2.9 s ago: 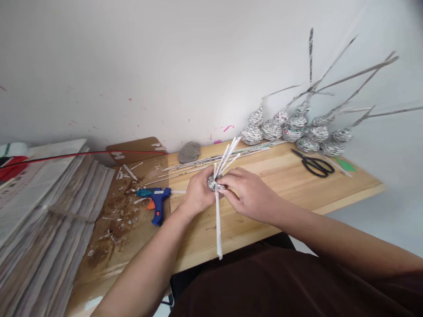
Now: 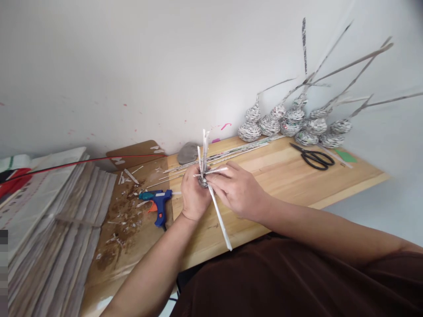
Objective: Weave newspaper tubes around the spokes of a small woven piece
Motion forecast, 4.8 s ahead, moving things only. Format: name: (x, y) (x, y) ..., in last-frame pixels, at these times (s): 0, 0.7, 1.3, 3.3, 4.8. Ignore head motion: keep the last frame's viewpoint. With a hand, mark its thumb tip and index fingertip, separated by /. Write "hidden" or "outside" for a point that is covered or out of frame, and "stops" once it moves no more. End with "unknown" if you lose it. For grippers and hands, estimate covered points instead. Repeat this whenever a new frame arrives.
small woven newspaper piece with spokes: (204, 180) (206, 180) (203, 178) (196, 175) (207, 178)
black scissors: (313, 157) (313, 157) (313, 157) (303, 164) (216, 177)
left hand: (210, 175)/(209, 170) (209, 176)/(208, 170) (214, 176)/(207, 170) (210, 169)/(201, 166) (215, 179)/(211, 175)
right hand: (212, 183)/(208, 184) (212, 176)/(209, 180) (212, 175)/(210, 179) (306, 168)/(314, 169) (229, 170)/(238, 180)

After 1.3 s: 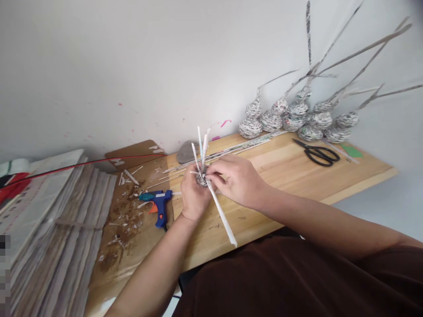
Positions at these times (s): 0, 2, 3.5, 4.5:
black scissors: (317, 153) (305, 160) (208, 187) (223, 178)
right hand: (211, 175)/(209, 180) (309, 165)/(318, 165) (228, 171)/(238, 180) (236, 161)/(260, 167)

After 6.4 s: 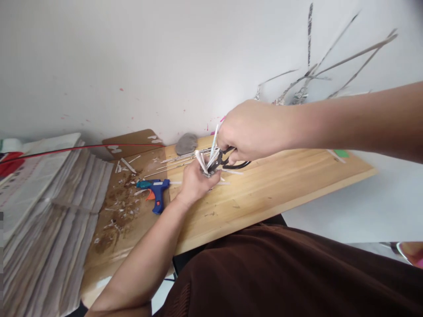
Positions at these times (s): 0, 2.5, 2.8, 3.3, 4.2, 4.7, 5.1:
small woven newspaper piece with spokes: (208, 171) (204, 169) (204, 169) (196, 165) (202, 166) stops
black scissors: (228, 158) (222, 159) (225, 159) (249, 154) (291, 145) stops
left hand: (220, 172)/(214, 168) (219, 169)/(210, 163) (222, 171)/(211, 163) (216, 166)/(202, 159) (217, 168)/(208, 155) (210, 167)/(207, 154) (213, 171)/(208, 158)
right hand: (224, 147)/(239, 154) (230, 152)/(234, 160) (244, 152)/(251, 157) unknown

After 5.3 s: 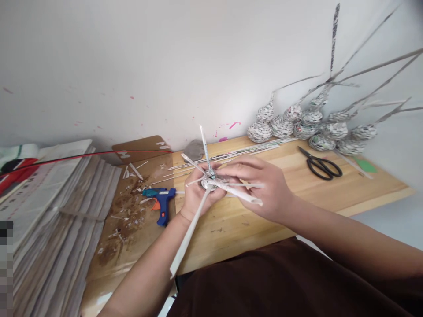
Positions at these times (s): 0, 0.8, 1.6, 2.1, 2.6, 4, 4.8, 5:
small woven newspaper piece with spokes: (210, 180) (213, 183) (222, 204) (224, 202) (227, 204) (221, 191) (219, 186) (217, 184)
left hand: (229, 189)/(217, 167) (231, 197)/(224, 167) (240, 213)/(240, 193) (241, 215)/(238, 190) (240, 211)/(239, 193) (237, 200)/(231, 164) (232, 192)/(228, 162) (232, 192)/(225, 161)
right hand: (230, 182)/(217, 179) (228, 191)/(217, 191) (227, 199)/(233, 205) (231, 191)/(246, 190) (226, 185)/(238, 197) (235, 189)/(227, 193) (238, 191)/(244, 196) (236, 192)/(240, 197)

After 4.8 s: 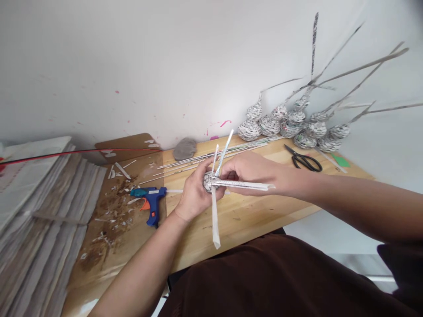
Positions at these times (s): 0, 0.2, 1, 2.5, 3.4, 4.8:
small woven newspaper piece with spokes: (210, 182) (208, 180) (212, 187) (214, 188) (206, 180) (202, 176)
left hand: (223, 188)/(218, 159) (223, 188)/(215, 158) (227, 194)/(220, 159) (224, 197)/(223, 165) (224, 190)/(213, 158) (216, 178)/(208, 167)
right hand: (228, 187)/(234, 191) (226, 188)/(230, 193) (219, 185)/(220, 186) (220, 186)/(220, 192) (217, 196)/(206, 190) unknown

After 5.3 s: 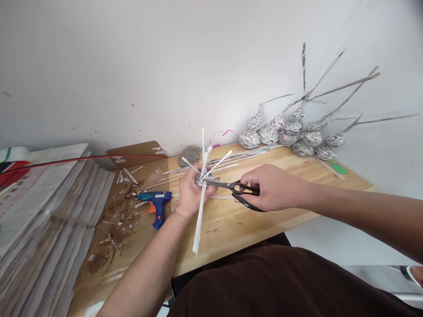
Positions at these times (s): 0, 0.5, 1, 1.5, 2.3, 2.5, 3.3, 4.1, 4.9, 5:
small woven newspaper piece with spokes: (203, 180) (201, 179) (205, 179) (204, 179) (205, 179) (206, 180) (209, 184) (209, 184) (213, 186) (210, 185)
black scissors: (238, 189) (237, 192) (231, 189) (227, 187) (236, 183) (239, 185) (244, 185) (250, 185) (237, 193) (234, 188)
left hand: (216, 182)/(210, 172) (212, 179)/(207, 169) (212, 181)/(208, 172) (211, 184)/(210, 173) (217, 183)/(211, 174) (218, 184)/(211, 178) (221, 185)/(213, 181) (222, 186)/(214, 178) (224, 191)/(220, 183) (222, 188)/(218, 181)
right hand: (238, 197)/(255, 200) (232, 196)/(255, 203) (231, 191)/(247, 195) (227, 189)/(237, 189) (233, 185)/(247, 188) (232, 189)/(249, 194) (238, 188)/(256, 193) (248, 188)/(266, 188) (249, 188)/(255, 198) (248, 185)/(251, 193)

